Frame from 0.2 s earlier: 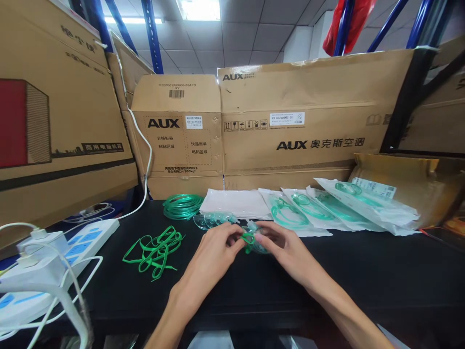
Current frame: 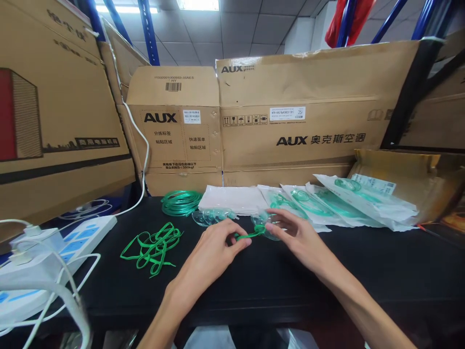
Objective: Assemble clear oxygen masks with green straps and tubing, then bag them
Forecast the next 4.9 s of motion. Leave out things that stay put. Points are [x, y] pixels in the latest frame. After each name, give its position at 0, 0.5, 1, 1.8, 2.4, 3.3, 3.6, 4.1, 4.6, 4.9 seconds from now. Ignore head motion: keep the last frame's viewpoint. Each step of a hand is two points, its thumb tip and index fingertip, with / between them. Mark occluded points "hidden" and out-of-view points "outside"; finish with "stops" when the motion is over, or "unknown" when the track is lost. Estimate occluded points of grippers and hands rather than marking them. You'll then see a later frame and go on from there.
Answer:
clear oxygen mask: [264, 226] [261, 249] [266, 247] [269, 237] [278, 235] [273, 242] [268, 241] [270, 244] [286, 233] [278, 235]
green elastic strap: [251, 235] [252, 234] [253, 248] [255, 253] [258, 248] [256, 254] [253, 258] [250, 258] [261, 257] [253, 250]
left hand: [251, 242]/[249, 242] [247, 243]/[249, 251] [257, 254]/[254, 252] [260, 245]/[259, 249] [256, 244]/[253, 250] [256, 247]/[255, 251] [262, 245]/[262, 251] [263, 250]/[262, 255] [252, 236]/[257, 232] [267, 245]/[262, 253]
right hand: [266, 226]/[263, 213] [274, 248]/[257, 236] [263, 247]/[257, 246] [262, 236]/[260, 224] [271, 228]/[273, 222] [266, 238]/[262, 233] [259, 234]/[258, 228] [267, 236]/[264, 236] [281, 228]/[280, 228] [273, 235]/[273, 230]

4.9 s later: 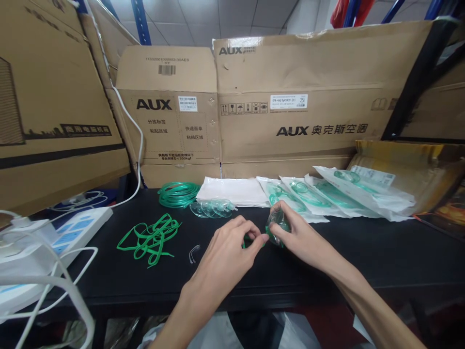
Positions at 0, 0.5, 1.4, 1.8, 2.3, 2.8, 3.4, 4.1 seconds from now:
clear oxygen mask: [277, 225] [274, 227] [289, 214] [273, 252] [295, 240] [301, 253] [306, 256] [310, 259]
green elastic strap: [251, 239] [252, 243] [257, 245] [239, 243] [265, 240] [255, 260] [274, 263] [253, 250]
left hand: [266, 235]/[261, 242] [259, 236]/[257, 249] [260, 226]/[256, 237] [244, 203]/[241, 211] [239, 216]/[236, 197] [266, 245]/[266, 262] [271, 257]/[269, 269] [252, 257]/[247, 275]
right hand: [272, 225]/[272, 220] [266, 223]/[269, 221] [278, 210]/[282, 211] [258, 239]/[258, 241] [277, 230]/[271, 231] [280, 246]/[268, 242] [279, 249]/[273, 251] [283, 248]/[277, 250]

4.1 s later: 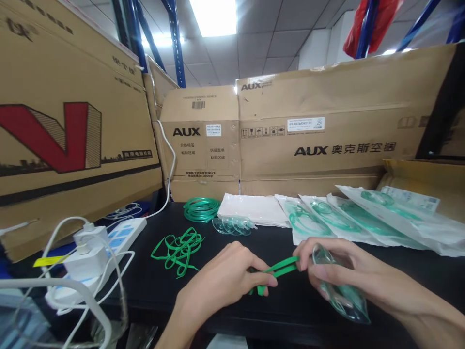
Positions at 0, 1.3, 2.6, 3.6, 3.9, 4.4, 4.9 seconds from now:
clear oxygen mask: [338, 286] [279, 252] [285, 244] [288, 249] [288, 248] [290, 260] [290, 250]
green elastic strap: [280, 269] [190, 242] hidden hidden hidden hidden hidden
small metal nose clip: hidden [272, 239] [280, 235] [281, 238] [281, 239] [281, 242] [273, 245]
left hand: [277, 278]/[272, 296] [275, 243]/[276, 257] [281, 240]/[279, 242] [283, 244]/[284, 248] [282, 243]/[283, 247] [283, 248]/[282, 236] [279, 258]/[281, 238]
right hand: [309, 270]/[302, 273] [280, 242]/[265, 237] [284, 237]/[274, 225] [286, 241]/[274, 231] [285, 245]/[273, 233] [286, 243]/[274, 242] [284, 253]/[282, 242]

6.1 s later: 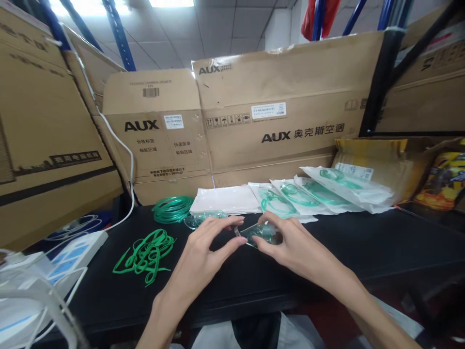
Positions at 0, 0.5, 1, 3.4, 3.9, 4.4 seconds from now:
small metal nose clip: [238, 232] [189, 271] [187, 268] stops
white and clear packaging bag: [347, 185] [347, 185] [347, 185] hidden hidden [291, 197]
coiled green tubing: [343, 180] [343, 180] [343, 180] hidden hidden [288, 194]
left hand: [241, 241]/[243, 222] [207, 271]/[205, 271] [191, 276]/[197, 257] [252, 246]/[255, 233] [254, 254]/[258, 247] [231, 193]/[227, 191]
right hand: [257, 238]/[260, 233] [257, 239]/[260, 234] [255, 240]/[251, 229] unknown

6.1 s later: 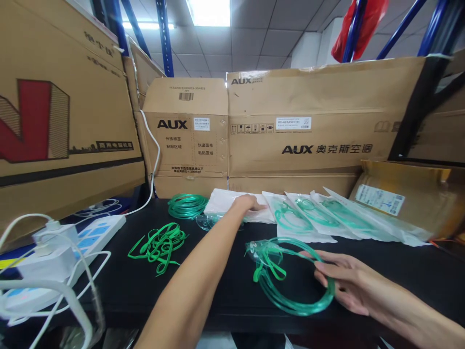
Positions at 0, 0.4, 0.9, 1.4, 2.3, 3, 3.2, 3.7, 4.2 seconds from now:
coiled green tubing: [296, 276] [291, 274] [290, 277] [289, 280] [287, 277] [281, 272] [285, 273] [291, 272] [298, 280]
clear oxygen mask: [262, 254] [260, 252] [260, 252] [262, 251] [240, 252] [220, 248] stops
green elastic strap: [269, 268] [267, 261] [267, 261] [274, 268] [258, 275] [250, 276] stops
right hand: [316, 261]/[306, 259] [319, 252]/[308, 244] [280, 250]/[278, 257] [279, 250]/[277, 255] [278, 252]/[273, 260] [299, 305]/[293, 308] [303, 301]/[299, 315] [301, 291]/[296, 295] [327, 319]/[306, 304]

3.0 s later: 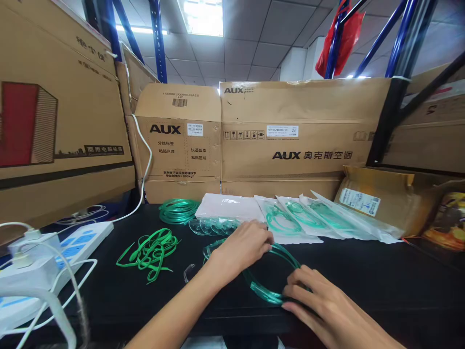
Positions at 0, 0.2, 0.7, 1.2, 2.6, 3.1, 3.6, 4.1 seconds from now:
coiled green tubing: [272, 273] [276, 274] [281, 273] [287, 280] [180, 206] stops
clear oxygen mask: [213, 251] [213, 251] [213, 251] [213, 251] [213, 251] [244, 248] [257, 243] [262, 243]
green elastic strap: [243, 276] [240, 276] [240, 276] [240, 276] [240, 276] [236, 296] [246, 273] [247, 275]
left hand: [270, 247]/[271, 247] [275, 254]/[269, 251] [263, 247]/[260, 246] [274, 258]/[267, 252] [203, 217]/[201, 215] [237, 235]/[248, 235] [253, 241]/[251, 239] [254, 245]/[257, 251]
right hand: [289, 304]/[284, 308] [292, 300]/[289, 314] [291, 291]/[287, 295] [314, 315]/[295, 302] [273, 258]/[265, 255] [254, 238]/[247, 236] [259, 234]/[257, 234] [260, 236]/[261, 236]

